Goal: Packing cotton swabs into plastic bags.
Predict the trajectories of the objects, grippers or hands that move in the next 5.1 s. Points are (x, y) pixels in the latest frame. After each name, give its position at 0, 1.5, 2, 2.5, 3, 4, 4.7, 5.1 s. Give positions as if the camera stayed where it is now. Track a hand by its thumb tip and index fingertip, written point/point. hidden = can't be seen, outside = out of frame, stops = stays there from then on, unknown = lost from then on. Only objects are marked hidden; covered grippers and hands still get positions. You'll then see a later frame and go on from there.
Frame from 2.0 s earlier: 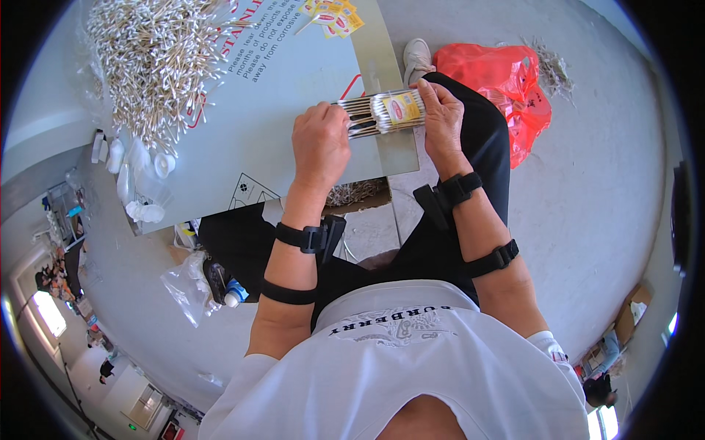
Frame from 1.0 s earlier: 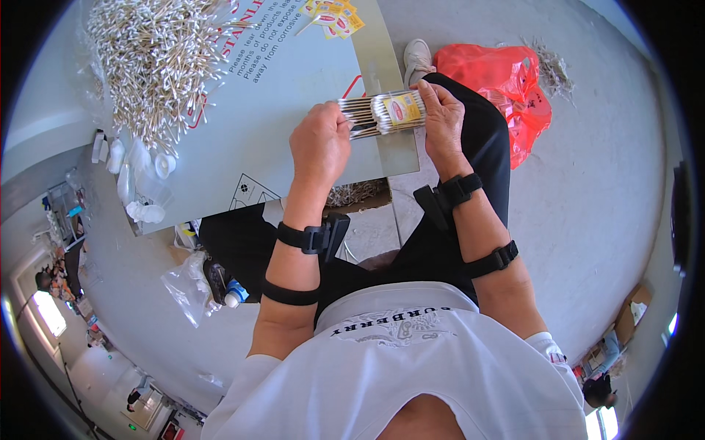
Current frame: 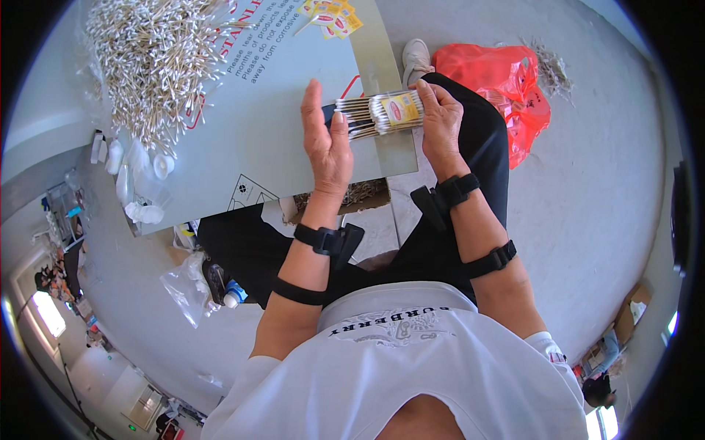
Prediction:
clear swab bag with yellow label: (399, 109) (404, 109) (398, 111) (398, 111) (400, 111) (426, 105) (397, 107) (439, 109)
bunch of wooden cotton swabs: (358, 117) (388, 113) hidden hidden hidden hidden hidden hidden
left hand: (341, 112)/(319, 82) (361, 111)/(345, 81) (371, 109)/(353, 80) (376, 108)/(367, 80) (352, 91)/(367, 93) (412, 133)/(396, 85) (383, 154)/(379, 100) (390, 142)/(380, 91)
right hand: (420, 81)/(409, 88) (433, 87)/(425, 77) (403, 125)/(393, 94) (399, 125)/(389, 93) (399, 124)/(388, 95) (418, 120)/(436, 66) (415, 106)/(405, 75) (443, 124)/(428, 98)

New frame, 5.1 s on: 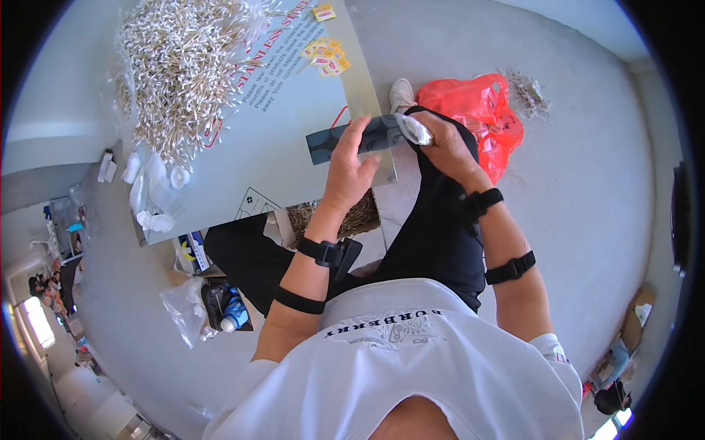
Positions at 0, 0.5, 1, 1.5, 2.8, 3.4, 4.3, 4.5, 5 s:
clear swab bag with yellow label: (415, 130) (362, 154) (353, 157) (357, 158) (353, 164) (351, 165) (341, 158) (339, 159) (332, 163)
left hand: (376, 159)/(367, 117) (358, 171)/(357, 144) (349, 164)/(345, 148) (352, 154)/(351, 155) (347, 167)/(336, 165) (339, 162)/(340, 155) (331, 157)/(327, 159) (332, 156)/(332, 154) (309, 159)/(306, 160)
right hand: (420, 143)/(406, 122) (358, 182)/(340, 166) (363, 167)/(359, 144) (363, 153)/(364, 150) (368, 164)/(373, 159) (357, 162)/(361, 155) (348, 154)/(352, 152) (343, 153)/(346, 150) (339, 149)/(343, 147)

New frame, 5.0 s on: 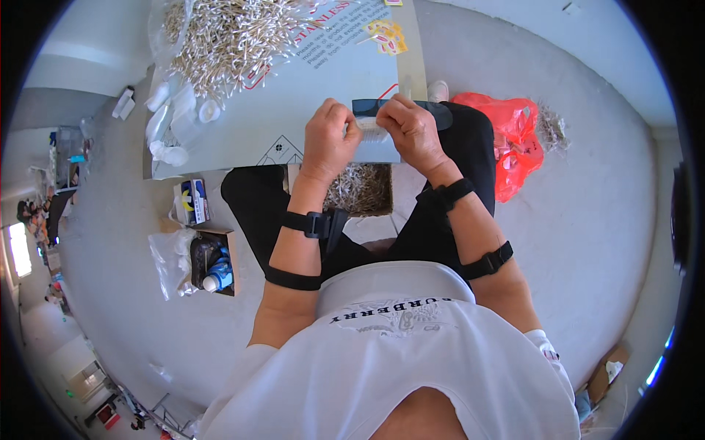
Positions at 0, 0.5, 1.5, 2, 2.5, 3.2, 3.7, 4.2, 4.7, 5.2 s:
clear swab bag with yellow label: (371, 130) (374, 140) (402, 160) (394, 153) (395, 169) (403, 155) (391, 150) (384, 134) (380, 135) (385, 138)
left hand: (349, 121)/(347, 121) (368, 121)/(363, 120) (385, 166)/(385, 170) (407, 182)/(380, 127) (418, 195)/(402, 160) (379, 198)/(405, 170) (380, 141)/(373, 141) (385, 142)/(383, 127) (387, 135)/(384, 125) (381, 131)/(384, 124)
right hand: (381, 119)/(385, 118) (384, 118)/(389, 119) (425, 125)/(384, 164) (397, 176)/(385, 154) (391, 187)/(385, 166) (413, 144)/(394, 142) (407, 159)/(408, 118) (385, 141)/(386, 128) (396, 130)/(389, 125) (391, 128)/(394, 128)

